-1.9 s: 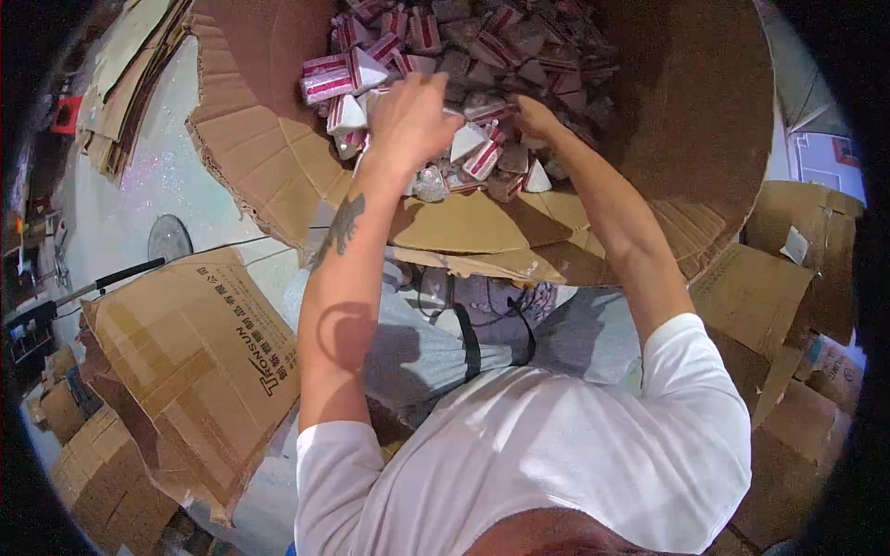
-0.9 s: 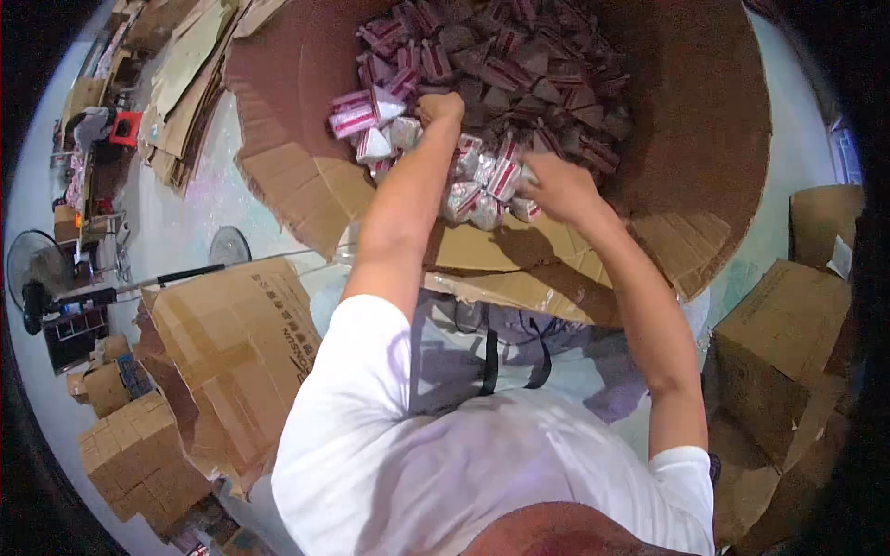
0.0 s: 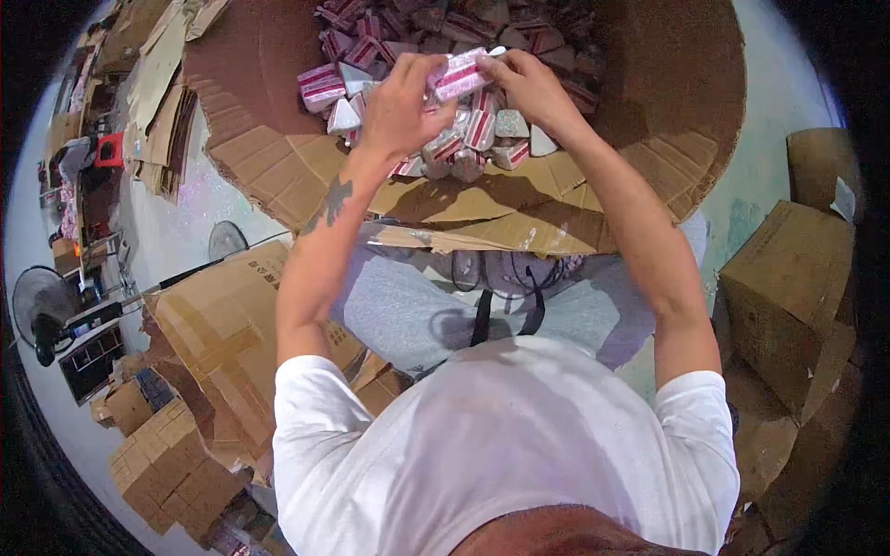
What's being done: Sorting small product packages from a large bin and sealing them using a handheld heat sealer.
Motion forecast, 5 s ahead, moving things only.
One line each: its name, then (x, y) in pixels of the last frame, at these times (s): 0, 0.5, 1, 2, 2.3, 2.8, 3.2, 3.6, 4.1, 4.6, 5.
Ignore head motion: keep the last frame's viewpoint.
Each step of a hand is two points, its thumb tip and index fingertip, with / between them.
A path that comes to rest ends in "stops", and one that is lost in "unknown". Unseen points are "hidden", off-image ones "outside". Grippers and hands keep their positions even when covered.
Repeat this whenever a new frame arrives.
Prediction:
small white handheld tool: (496, 51) hidden hidden hidden hidden hidden hidden (475, 41) (489, 49) hidden hidden
left hand: (451, 98)/(442, 61) (444, 109)/(438, 75) (479, 136)/(470, 105) (421, 98)/(440, 92) (469, 123)/(472, 106) (493, 141)/(507, 106) (498, 119)/(489, 95) (432, 93)/(435, 64) (455, 107)/(452, 72) (420, 118)/(409, 114) (401, 165)/(401, 164)
right hand: (482, 63)/(491, 69) (481, 63)/(493, 68) (500, 82)/(506, 65) (470, 72)/(474, 63) (452, 112)/(452, 96) (443, 118)/(438, 108) (459, 111)/(462, 101) (486, 54)/(485, 52) (471, 57)/(463, 66) (474, 65)/(503, 36) (466, 86)/(474, 62)

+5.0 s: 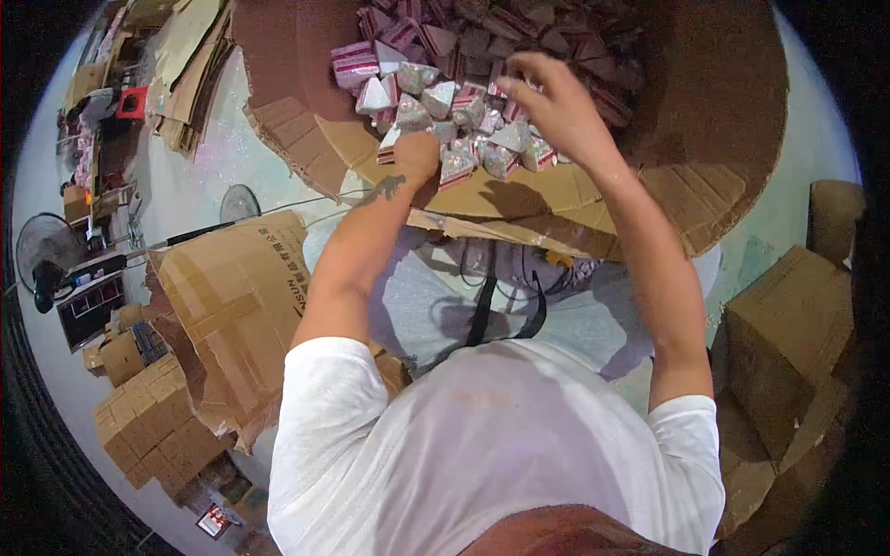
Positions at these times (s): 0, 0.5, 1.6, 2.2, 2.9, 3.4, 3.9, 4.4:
wrapped pink-striped cake wedge: hidden hidden hidden hidden hidden hidden (419, 56) (509, 131)
left hand: (424, 150)/(423, 149) (484, 98)/(470, 90) (438, 105)/(405, 94) (489, 136)/(483, 99) (399, 106)/(367, 107) (374, 121)/(358, 125) (402, 84)/(391, 80) (499, 94)/(484, 67)
right hand: (502, 82)/(513, 57) (481, 125)/(480, 98) (528, 108)/(531, 87) (489, 104)/(497, 91) (514, 118)/(524, 103) (512, 125)/(521, 108) (505, 112)/(509, 89) (496, 101)/(496, 74)

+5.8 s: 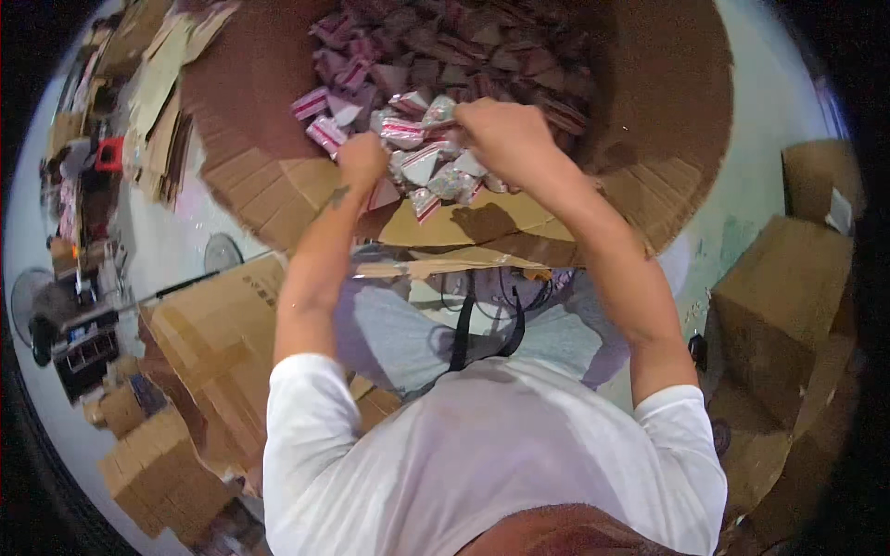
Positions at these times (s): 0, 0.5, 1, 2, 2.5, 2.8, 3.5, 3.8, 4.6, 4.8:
small white handheld tool: hidden (421, 123) (425, 102) hidden hidden hidden hidden hidden (440, 144) (442, 132)
wrapped pink-striped cake wedge: hidden hidden hidden hidden hidden hidden hidden (520, 63) (432, 190) (423, 163)
left hand: (377, 148)/(370, 147) (421, 134)/(410, 114) (419, 137)/(413, 112) (444, 116)/(434, 103) (502, 114)/(490, 94) (532, 90)/(522, 77) (497, 94)/(492, 87) (486, 82)/(476, 72) (435, 138)/(424, 132) (445, 177)/(441, 137)
right hand: (456, 137)/(463, 121) (427, 148)/(430, 138) (414, 123)/(441, 125) (474, 182)/(482, 170) (473, 230)/(477, 225) (489, 218)/(488, 217) (462, 221)/(458, 218) (471, 192)/(466, 185) (431, 159)/(433, 149) (436, 136)/(435, 133)

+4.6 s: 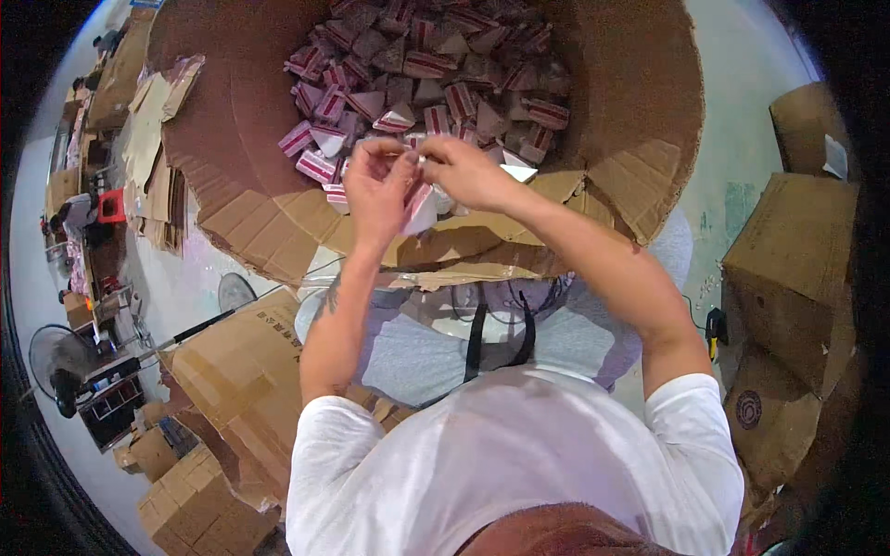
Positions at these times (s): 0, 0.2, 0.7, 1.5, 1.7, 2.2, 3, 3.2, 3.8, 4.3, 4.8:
small white handheld tool: (420, 160) (418, 149) (415, 143) (410, 135) (409, 133) (436, 125) hidden hidden hidden hidden hidden
wrapped pink-striped cake wedge: (419, 207) (405, 182) (394, 185) hidden hidden hidden hidden hidden hidden hidden hidden
wrapped pink-striped cake wedge: hidden hidden hidden hidden (415, 174) (434, 169) hidden hidden hidden hidden hidden
left hand: (412, 156)/(401, 151) (428, 192)/(419, 153) (405, 192)/(384, 177) (446, 126)/(439, 117) (420, 142)/(420, 134) (458, 172)/(443, 136) (373, 108)/(360, 118) (363, 108)/(349, 113) (403, 152)/(436, 144) (459, 109)/(451, 108) (503, 118)/(489, 114)
right hand: (413, 177)/(415, 166) (412, 153)/(412, 151) (430, 202)/(428, 188) (450, 171)/(446, 151) (422, 157)/(426, 130) (427, 139)/(434, 138) (421, 189)/(422, 159) (405, 190)/(409, 162) (434, 108)/(428, 108) (465, 206)/(462, 204) (486, 199)/(483, 197)

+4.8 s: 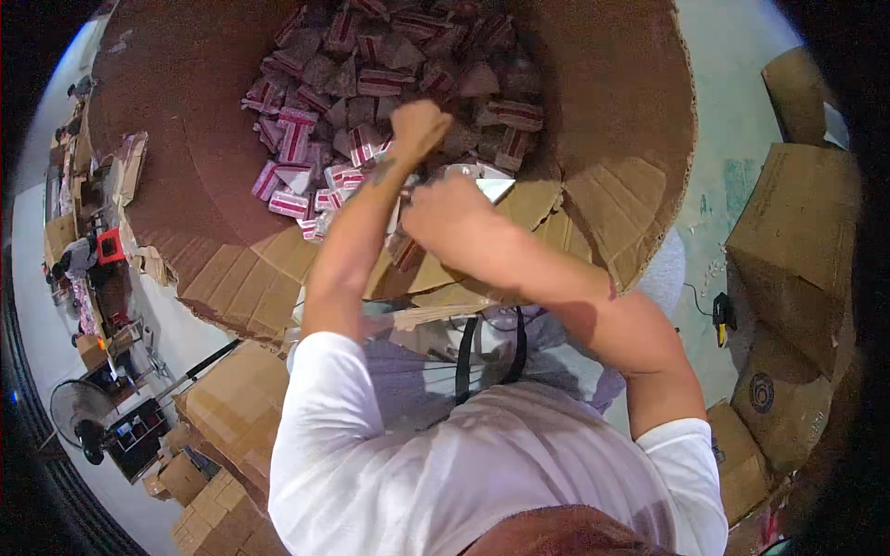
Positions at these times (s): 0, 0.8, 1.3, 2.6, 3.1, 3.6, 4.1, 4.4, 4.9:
small white handheld tool: hidden (375, 181) hidden hidden hidden hidden (306, 150) (348, 145) hidden
wrapped pink-striped cake wedge: hidden (405, 228) (378, 207) hidden hidden hidden hidden hidden hidden
wrapped pink-striped cake wedge: hidden hidden hidden hidden hidden (441, 111) (332, 192) (361, 210) (385, 215)
left hand: (452, 121)/(438, 119) (389, 201)/(367, 194) (396, 206)/(387, 191) (357, 196)/(375, 177) (470, 128)/(461, 123) (415, 121)/(401, 89) (313, 195)/(313, 161) (337, 199)/(347, 176) (365, 195)/(382, 177)
right hand: (437, 233)/(434, 230) (384, 205)/(380, 184) (370, 181)/(364, 168) (354, 187)/(351, 169) (429, 265)/(425, 258) (375, 181)/(376, 156) (321, 188)/(343, 168) (342, 162)/(352, 152) (364, 171)/(375, 164)

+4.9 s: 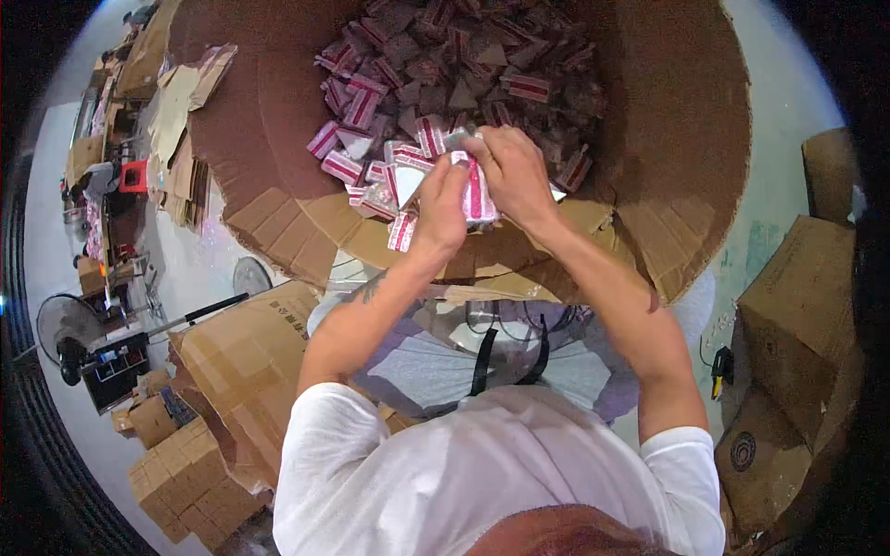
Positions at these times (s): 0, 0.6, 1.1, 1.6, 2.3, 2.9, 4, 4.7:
small white handheld tool: hidden hidden (519, 103) hidden hidden hidden hidden (486, 132)
wrapped pink-striped cake wedge: hidden hidden hidden hidden (464, 86) (412, 149) hidden hidden
left hand: (460, 166)/(477, 156) (415, 69)/(398, 49) (479, 137)/(486, 114) (490, 114)/(474, 107) (454, 90)/(481, 90) (434, 160)/(410, 119) (520, 155)/(518, 142) (442, 163)/(431, 148)
right hand: (470, 144)/(478, 142) (450, 155)/(457, 137) (508, 96)/(496, 106) (470, 169)/(477, 139) (496, 122)/(513, 110) (463, 170)/(457, 159) (539, 106)/(552, 108) (474, 135)/(481, 129)

